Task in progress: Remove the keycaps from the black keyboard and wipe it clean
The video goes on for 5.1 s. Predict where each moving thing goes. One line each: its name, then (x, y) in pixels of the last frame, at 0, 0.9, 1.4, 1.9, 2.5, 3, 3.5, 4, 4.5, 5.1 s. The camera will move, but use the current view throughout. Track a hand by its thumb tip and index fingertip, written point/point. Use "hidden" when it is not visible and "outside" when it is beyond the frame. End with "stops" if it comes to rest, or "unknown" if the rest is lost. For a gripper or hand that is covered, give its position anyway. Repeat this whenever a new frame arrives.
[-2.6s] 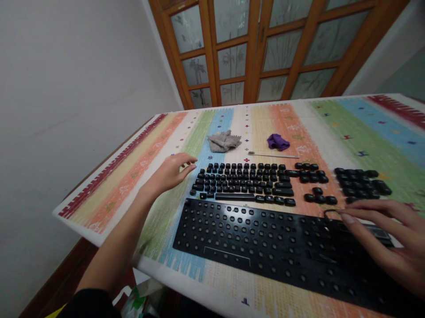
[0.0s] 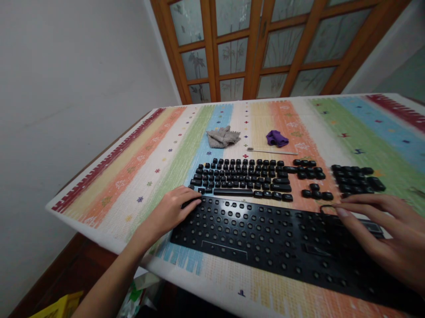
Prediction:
black keycap: (215, 161) (215, 161) (215, 161) (215, 161) (215, 161) (215, 161) (215, 161) (215, 161) (216, 158) (205, 197)
left hand: (199, 202)/(204, 200) (199, 201)/(202, 199) (200, 201)/(200, 199) (199, 201)/(200, 199) (200, 199)/(201, 198) (195, 185)/(191, 184) (200, 198)/(188, 193) (199, 199)/(187, 193) (199, 197)/(191, 191) (200, 199)/(205, 189)
right hand: (339, 215)/(337, 210) (341, 216)/(335, 211) (338, 215)/(335, 211) (340, 216)/(336, 211) (339, 214)/(334, 209) (281, 193)/(278, 196) (228, 161)/(228, 164) (216, 159)/(216, 161) (216, 156)/(218, 159) (205, 196)/(206, 196)

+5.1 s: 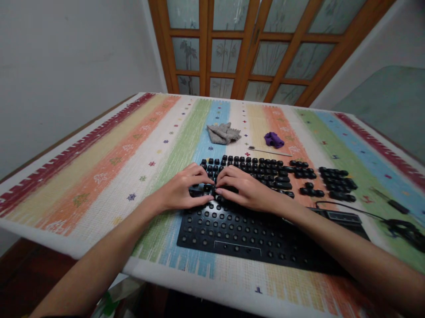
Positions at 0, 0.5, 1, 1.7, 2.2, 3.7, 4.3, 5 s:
black keycap: (225, 157) (225, 157) (225, 157) (225, 157) (225, 157) (224, 157) (218, 195) (219, 195)
left hand: (212, 196)/(216, 186) (212, 199)/(212, 196) (211, 199)/(210, 198) (210, 199)/(210, 197) (211, 199)/(211, 198) (213, 200)/(208, 198) (214, 200)/(213, 196) (217, 200)/(218, 197)
right hand: (218, 193)/(217, 193) (216, 201)/(213, 196) (215, 201)/(213, 196) (213, 200)/(214, 197) (214, 198)/(214, 198) (224, 155)/(224, 158) (219, 200)/(216, 197) (219, 200)/(222, 197)

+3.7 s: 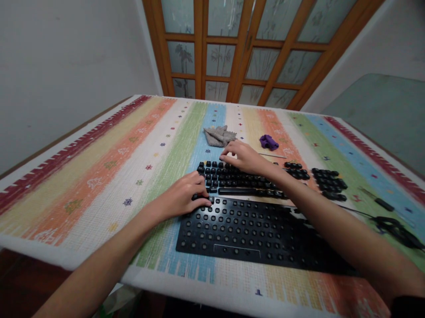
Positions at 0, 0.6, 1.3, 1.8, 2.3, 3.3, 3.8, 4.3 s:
black keycap: (222, 160) (216, 199) (217, 198) (218, 200) stops
left hand: (211, 203)/(207, 202) (213, 203)/(212, 199) (215, 203)/(216, 200) (215, 202)/(216, 200) (217, 202)/(218, 199) stops
right hand: (221, 158)/(221, 160) (218, 203)/(215, 200) (217, 203)/(220, 200) stops

